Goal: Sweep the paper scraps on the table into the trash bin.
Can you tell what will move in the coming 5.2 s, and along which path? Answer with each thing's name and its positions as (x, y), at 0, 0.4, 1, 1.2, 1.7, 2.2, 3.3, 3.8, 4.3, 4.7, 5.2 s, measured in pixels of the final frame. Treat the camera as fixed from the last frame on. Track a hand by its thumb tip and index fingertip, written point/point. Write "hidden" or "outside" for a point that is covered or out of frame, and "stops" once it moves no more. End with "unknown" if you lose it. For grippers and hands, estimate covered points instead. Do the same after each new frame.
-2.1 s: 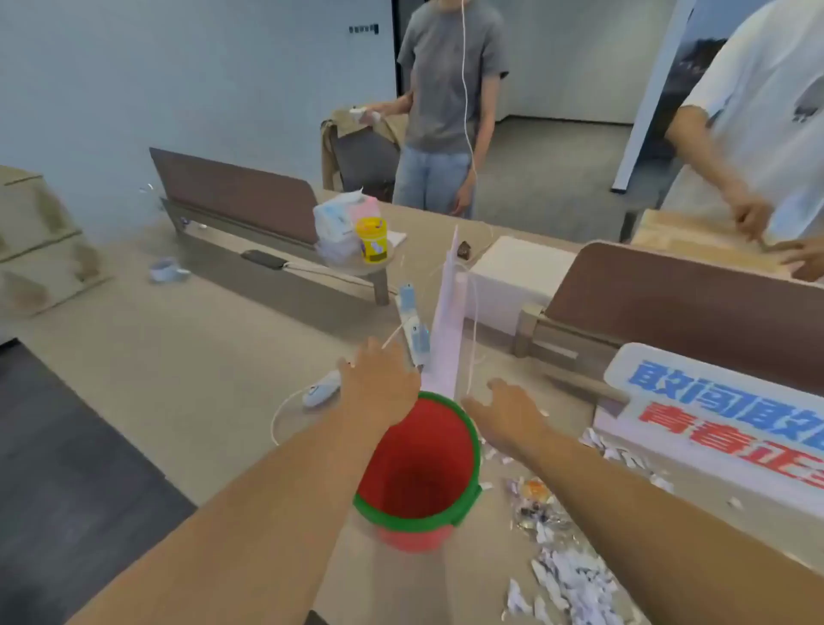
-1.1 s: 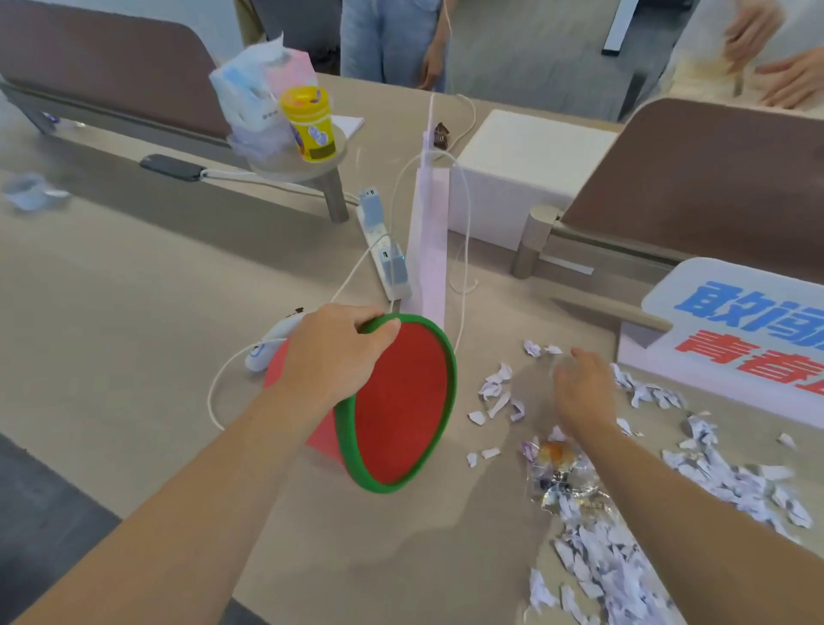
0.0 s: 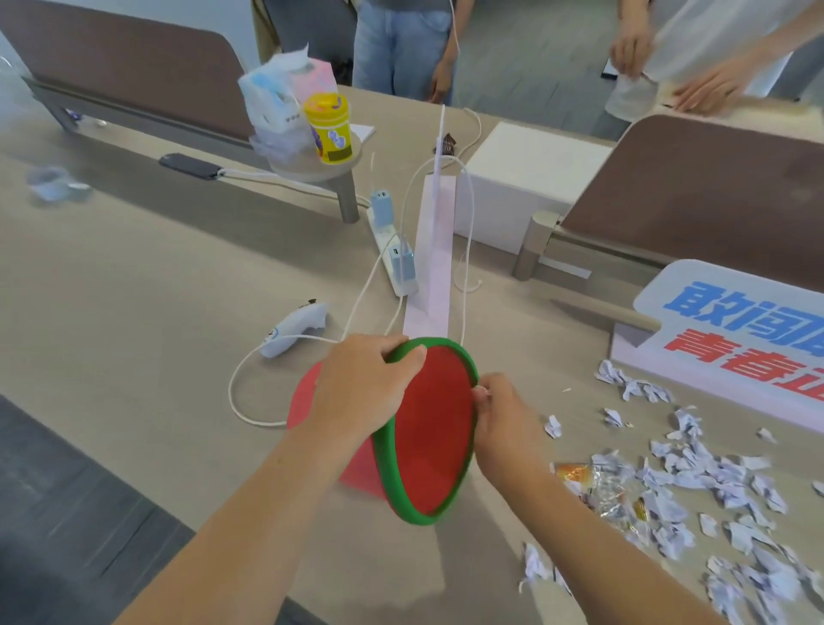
red bin with green rim: (397, 429) (425, 446) (479, 455) (480, 442) (431, 434) (413, 426) (410, 448) (428, 431) (462, 418) (471, 430) (522, 410)
clear and orange wrapper: (595, 490) (595, 490) (618, 508) (573, 502) (436, 482) (411, 434) (419, 461) hidden hidden hidden hidden
left hand: (422, 343)/(417, 362) (454, 359)/(448, 378) (508, 373)/(514, 393) (506, 358)/(511, 377) (452, 350)/(449, 370) (410, 340)/(406, 358) (436, 361)/(427, 377) (465, 348)/(454, 368) (494, 338)/(484, 361) (513, 353)/(503, 372) (574, 336)/(554, 360)
right hand: (482, 383)/(477, 392) (487, 422)/(484, 400) (584, 486)/(581, 454) (606, 459)/(598, 443) (404, 433)/(396, 399) (575, 388)/(569, 384) (510, 400)/(504, 401) (552, 396)/(559, 405) (600, 401)/(592, 407) (561, 404)/(563, 408) (595, 385)/(586, 384)

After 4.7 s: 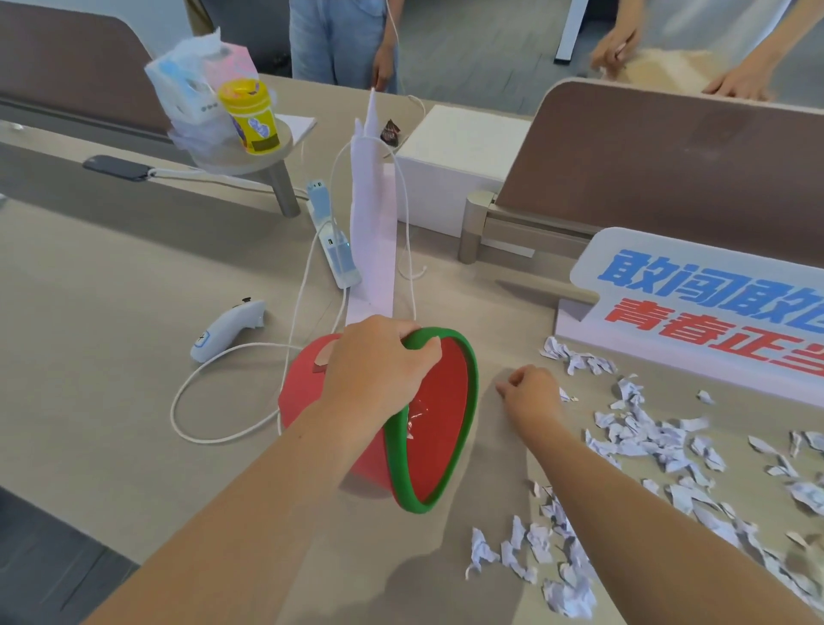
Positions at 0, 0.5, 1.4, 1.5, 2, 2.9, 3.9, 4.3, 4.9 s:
red bin with green rim: (393, 417) (448, 392) (450, 381) (445, 397) (415, 471) (340, 484) (354, 502) (355, 511) (351, 518)
white paper scraps: (618, 477) (618, 477) (592, 534) (583, 542) (558, 545) (373, 504) (375, 541) (377, 551) (381, 555)
left hand: (432, 333)/(426, 354) (494, 311)/(477, 338) (488, 302)/(479, 320) (486, 317)/(475, 333) (468, 384)/(461, 398) (375, 385)/(375, 397) (386, 412)/(382, 425) (392, 420)/(384, 424) (410, 433)/(410, 448)
right hand: (505, 384)/(508, 387) (525, 360)/(517, 361) (546, 436)/(549, 406) (541, 463)/(549, 429) (544, 495)/(545, 498) (370, 426)/(383, 467) (469, 546)/(480, 539) (521, 491)/(515, 502) (530, 537)/(529, 501)

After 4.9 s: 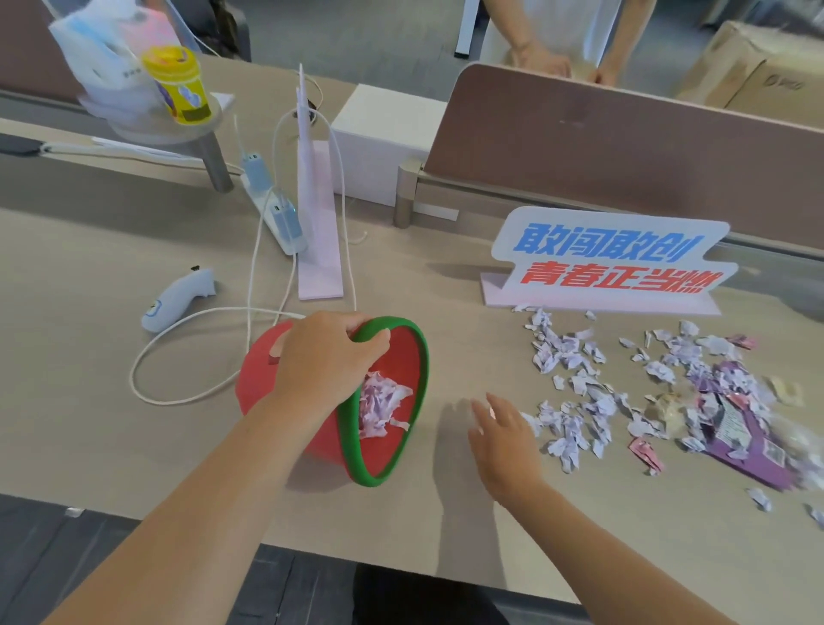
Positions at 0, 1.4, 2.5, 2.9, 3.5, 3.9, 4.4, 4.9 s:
red bin with green rim: (348, 399) (535, 367) (496, 373) (498, 347) (502, 336) (509, 350) (511, 349) (514, 366)
white paper scraps: (381, 403) (553, 366) (523, 381) (525, 350) (525, 340) (535, 354) (535, 352) (540, 371)
left hand: (387, 328)/(387, 343) (522, 305)/(552, 315) (490, 302)/(501, 317) (484, 281)/(511, 286) (495, 272)/(507, 282) (522, 283)/(506, 300) (508, 284)/(512, 298) (526, 298)/(516, 309)
right hand: (478, 417)/(475, 396) (537, 362)/(531, 337) (498, 350)/(481, 343) (543, 311)/(530, 300) (528, 332)/(520, 309) (579, 319)/(578, 312) (512, 325)/(505, 304) (588, 407)/(574, 371)

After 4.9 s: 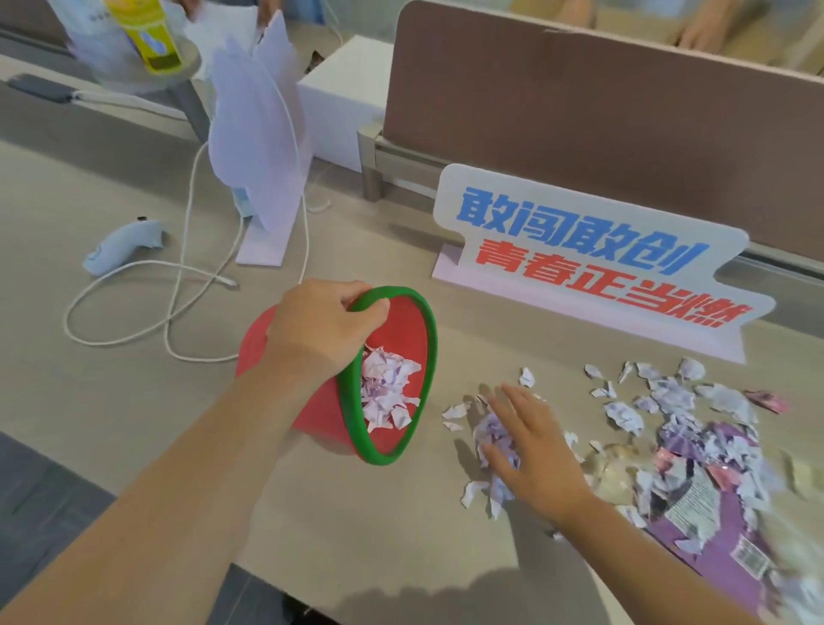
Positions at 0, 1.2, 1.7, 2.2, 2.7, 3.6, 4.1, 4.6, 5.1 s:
red bin with green rim: (354, 375) (317, 394) (315, 396) (325, 393) (359, 396) (420, 387) (416, 389) (403, 395) (411, 393)
white paper scraps: (388, 388) (354, 403) (346, 405) (353, 403) (388, 405) (442, 404) (442, 407) (435, 381) (436, 400)
pink candy wrapper: (558, 510) (558, 510) (558, 510) (558, 510) (558, 510) hidden hidden hidden (428, 440)
crumpled yellowish plastic wrapper: (615, 472) (615, 472) (615, 472) (615, 472) (615, 472) (615, 472) (615, 472) (615, 472) (559, 427)
left hand: (385, 296)/(381, 308) (340, 307)/(328, 327) (336, 305)/(339, 318) (337, 303)/(348, 310) (373, 310)/(383, 316) (451, 309)/(460, 303) (453, 311)/(453, 316) (447, 319)/(461, 328) (444, 313)/(451, 314)
right hand: (482, 440)/(487, 394) (420, 355)/(406, 361) (390, 347)/(377, 354) (429, 409)/(428, 387) (524, 417)/(527, 395) (502, 409)/(507, 412) (543, 377)/(537, 385) (406, 385)/(402, 385) (515, 412)/(544, 386)

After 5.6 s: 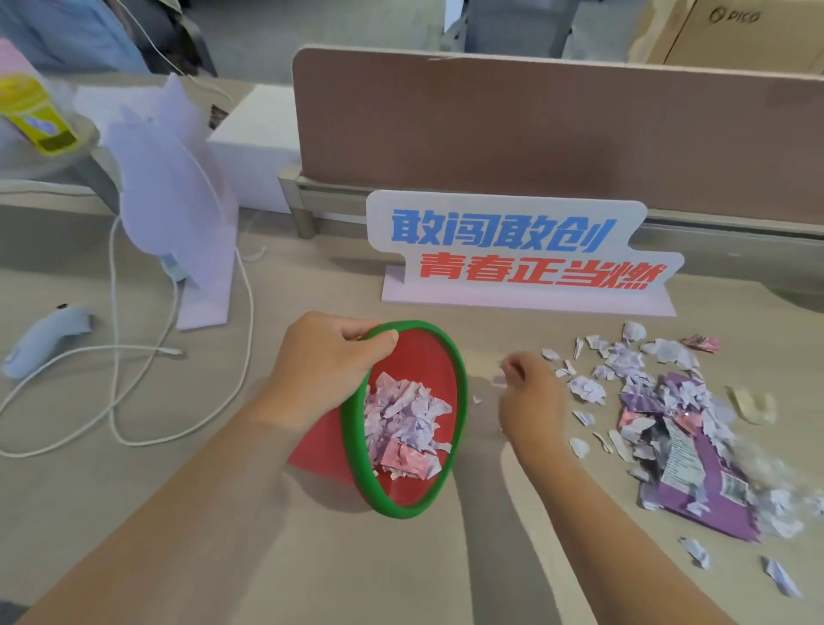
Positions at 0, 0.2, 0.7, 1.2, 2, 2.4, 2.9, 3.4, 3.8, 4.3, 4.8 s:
red bin with green rim: (382, 419) (382, 424) (378, 425) (375, 417) (371, 425) (375, 436) (412, 451) (447, 440) (494, 404) (517, 395) (552, 404)
white paper scraps: (404, 416) (378, 438) (406, 415) (404, 411) (398, 419) (411, 434) (453, 485) (494, 454) (534, 394) (545, 378) (546, 383)
pink candy wrapper: (408, 460) (409, 463) (412, 472) (410, 465) (407, 471) (411, 485) (452, 494) (492, 502) (523, 458) (529, 448) (524, 451)
crumpled yellowish plastic wrapper: (500, 425) (482, 431) (393, 461) (391, 452) (373, 468) (393, 490) (444, 504) (492, 518) (617, 392) (664, 353) (669, 358)
left hand: (394, 332)/(400, 335) (398, 339)/(402, 352) (395, 340)/(410, 338) (395, 332)/(407, 345) (392, 336)/(404, 343) (418, 357)/(423, 368) (496, 389)/(490, 394) (509, 362)/(511, 373) (513, 316)/(501, 339) (525, 308)/(500, 336) (569, 313)/(548, 336)
right hand: (518, 371)/(504, 370) (372, 397)/(358, 399) (510, 439)/(512, 439) (430, 386)/(419, 391) (518, 448)/(520, 460) (520, 460)/(516, 468) (496, 426)/(491, 416) (592, 465)/(606, 445) (549, 369)/(575, 335) (543, 346)/(543, 355) (566, 355)/(565, 397)

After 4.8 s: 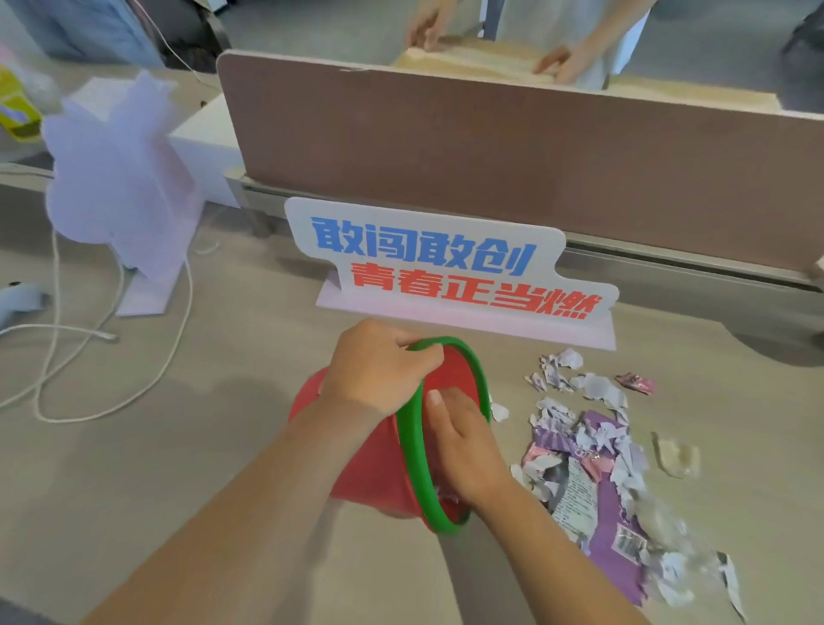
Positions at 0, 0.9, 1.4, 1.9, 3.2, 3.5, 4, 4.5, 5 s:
red bin with green rim: (402, 436) (358, 431) (443, 428) (431, 415) (443, 453) (430, 435) (453, 385) (479, 393) (493, 458)
white paper scraps: (405, 413) (404, 423) (445, 467) (451, 426) hidden hidden (452, 362) (483, 370) (506, 437)
purple snack bag: (595, 509) (595, 509) (595, 509) (595, 509) (491, 475) (453, 471) (470, 414) (505, 422) (524, 504)
dark pink candy wrapper: (635, 383) (635, 383) (635, 383) (635, 383) (635, 383) (635, 383) (645, 386) (623, 413) (598, 445)
small yellowish wrapper: (677, 456) (677, 456) (677, 456) (677, 456) (677, 456) (677, 456) (677, 456) (677, 456) (634, 490)
left hand: (434, 343)/(417, 364) (406, 348)/(389, 363) (434, 342)/(442, 350) (366, 399)/(386, 376) (419, 381)/(440, 360) (402, 367)/(424, 352) (429, 322)/(462, 312) (476, 336)/(508, 321) (513, 401)/(525, 367)
right hand: (427, 386)/(424, 429) (485, 402)/(488, 408) (427, 365)/(423, 386) (589, 373)/(584, 363) (386, 426)/(389, 415) (370, 435)/(360, 408) (652, 382)/(652, 374) (597, 434)/(595, 425) (693, 504)/(696, 482)

